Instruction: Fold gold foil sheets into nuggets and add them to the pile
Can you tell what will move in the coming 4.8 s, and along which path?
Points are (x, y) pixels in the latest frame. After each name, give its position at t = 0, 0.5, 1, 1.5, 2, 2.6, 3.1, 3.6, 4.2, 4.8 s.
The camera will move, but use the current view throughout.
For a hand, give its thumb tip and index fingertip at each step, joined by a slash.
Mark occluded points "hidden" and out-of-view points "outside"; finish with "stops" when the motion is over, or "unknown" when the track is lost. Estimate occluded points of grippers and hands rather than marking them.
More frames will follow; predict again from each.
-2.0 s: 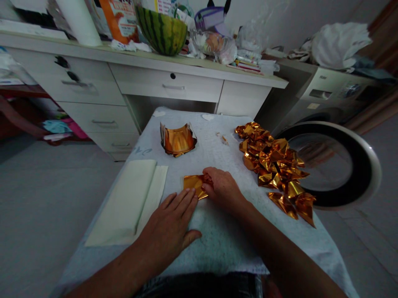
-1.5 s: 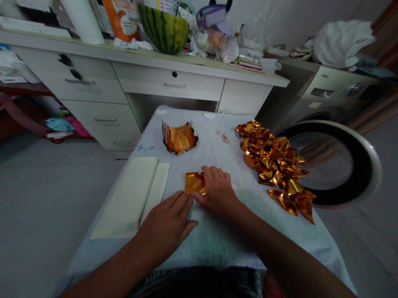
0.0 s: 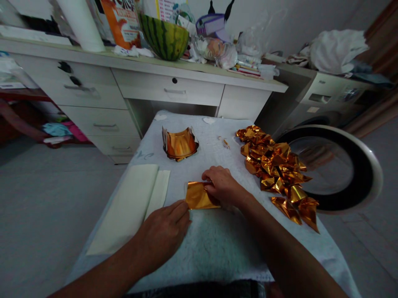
gold foil sheet: (202, 195) (201, 196) (202, 196) (202, 189) (198, 198) (201, 175) (200, 176) (198, 179) stops
left hand: (187, 217)/(188, 221) (187, 199)/(186, 178) (194, 192)/(194, 165) (198, 179)/(195, 185) (200, 179)/(198, 182) (201, 186)/(200, 181) (196, 183)/(199, 184) (202, 185)/(203, 186) (202, 187)/(205, 188) (202, 188)/(202, 192)
right hand: (207, 185)/(203, 181) (210, 188)/(204, 185) (209, 189)/(201, 181) (207, 177)/(208, 178) (207, 179)/(209, 179) (208, 177)/(214, 173) (210, 189)/(207, 171) (207, 187)/(207, 188) (209, 190)/(208, 191) (209, 190)/(208, 192)

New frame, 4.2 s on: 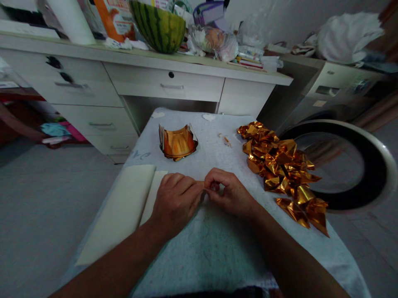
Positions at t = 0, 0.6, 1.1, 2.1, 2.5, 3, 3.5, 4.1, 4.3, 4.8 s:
thin strip of foil: hidden hidden hidden hidden (212, 183) (214, 180) (214, 176) (224, 164) (220, 152) (220, 152)
left hand: (202, 189)/(204, 189) (201, 190)/(201, 194) (203, 193)/(204, 196) (204, 197)/(208, 195) (206, 200)/(210, 197) (204, 202)/(214, 195) (203, 204)/(212, 196) (206, 203)/(211, 200) (208, 200)/(210, 203) (191, 183)/(190, 185)
right hand: (209, 192)/(208, 193) (209, 192)/(207, 195) (208, 191)/(207, 192) (210, 182)/(211, 184) (213, 178)/(212, 180) (215, 172)/(214, 173) (216, 167)/(215, 169) (223, 160)/(228, 162) (229, 157)/(233, 151) (208, 190)/(204, 177)

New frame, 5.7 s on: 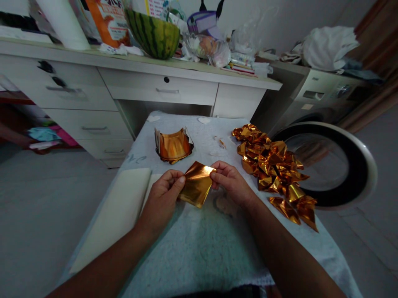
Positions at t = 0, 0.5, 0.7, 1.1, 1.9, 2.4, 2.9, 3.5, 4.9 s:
left hand: (187, 177)/(186, 180) (187, 179)/(183, 174) (184, 177)/(183, 172) (193, 189)/(197, 190) (188, 194)/(192, 196) (186, 197)/(186, 205) (186, 196)/(181, 203) (184, 195)/(180, 202) (183, 195)/(180, 198)
right hand: (209, 174)/(210, 175) (213, 190)/(205, 177) (209, 185)/(203, 179) (205, 183)/(199, 181) (208, 190)/(206, 193) (207, 191)/(209, 195) (206, 190)/(211, 194) (206, 190)/(212, 194) (209, 189)/(214, 192)

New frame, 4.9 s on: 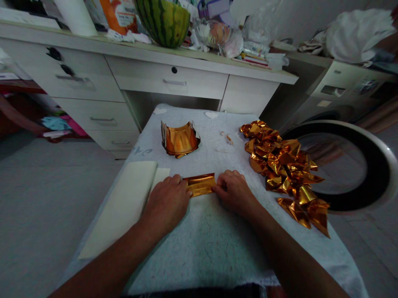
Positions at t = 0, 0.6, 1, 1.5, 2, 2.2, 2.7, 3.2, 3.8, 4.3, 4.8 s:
left hand: (188, 190)/(185, 193) (188, 190)/(186, 192) (178, 190)/(181, 193) (186, 191)/(184, 187) (184, 193)/(186, 187) (185, 193)/(186, 189) (184, 192)/(190, 191) (190, 204)/(193, 205) (188, 199)/(187, 206) (191, 191)/(190, 167) (195, 192)/(194, 193)
right hand: (214, 186)/(220, 189) (200, 191)/(204, 192) (198, 192)/(203, 188) (194, 192)/(202, 187) (203, 189)/(207, 178) (214, 187)/(218, 173) (220, 184)/(219, 179) (205, 191)/(206, 190) (210, 190)/(207, 191) (210, 189)/(212, 167) (218, 188)/(216, 187)

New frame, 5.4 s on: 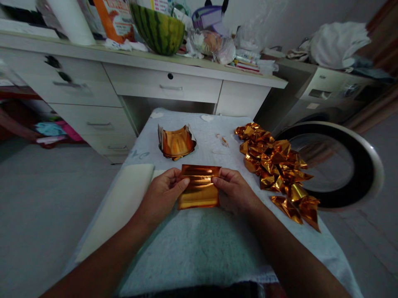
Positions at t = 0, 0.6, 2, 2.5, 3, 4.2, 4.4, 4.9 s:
gold foil sheet: (200, 186) (199, 189) (195, 173) (201, 187) (201, 192) (201, 185) stops
left hand: (191, 179)/(190, 178) (183, 182)/(181, 175) (194, 182)/(194, 172) (191, 181)/(184, 166) (188, 189)/(190, 187) (199, 199)/(208, 193) (201, 192)/(207, 188) (194, 189)/(200, 186)
right hand: (210, 179)/(208, 180) (211, 180)/(213, 174) (212, 177)/(218, 164) (211, 177)/(215, 170) (212, 183)/(211, 177) (213, 196)/(209, 199) (214, 188)/(211, 191) (213, 189)/(215, 182)

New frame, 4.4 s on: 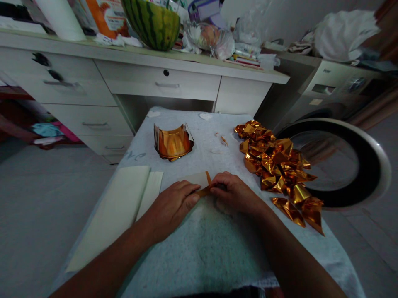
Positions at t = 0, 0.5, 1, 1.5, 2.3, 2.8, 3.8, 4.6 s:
left hand: (199, 196)/(205, 191) (192, 192)/(198, 188) (193, 194)/(202, 192) (193, 194)/(204, 191) (193, 195)/(204, 193) (191, 192)/(199, 186) (189, 191)/(192, 189) (187, 191)/(188, 191)
right hand: (212, 190)/(209, 193) (212, 190)/(214, 183) (211, 188)/(210, 183) (209, 188)/(209, 186) (208, 185)/(207, 181) (210, 186)/(210, 179) (210, 185)/(210, 177) (200, 190)/(204, 189)

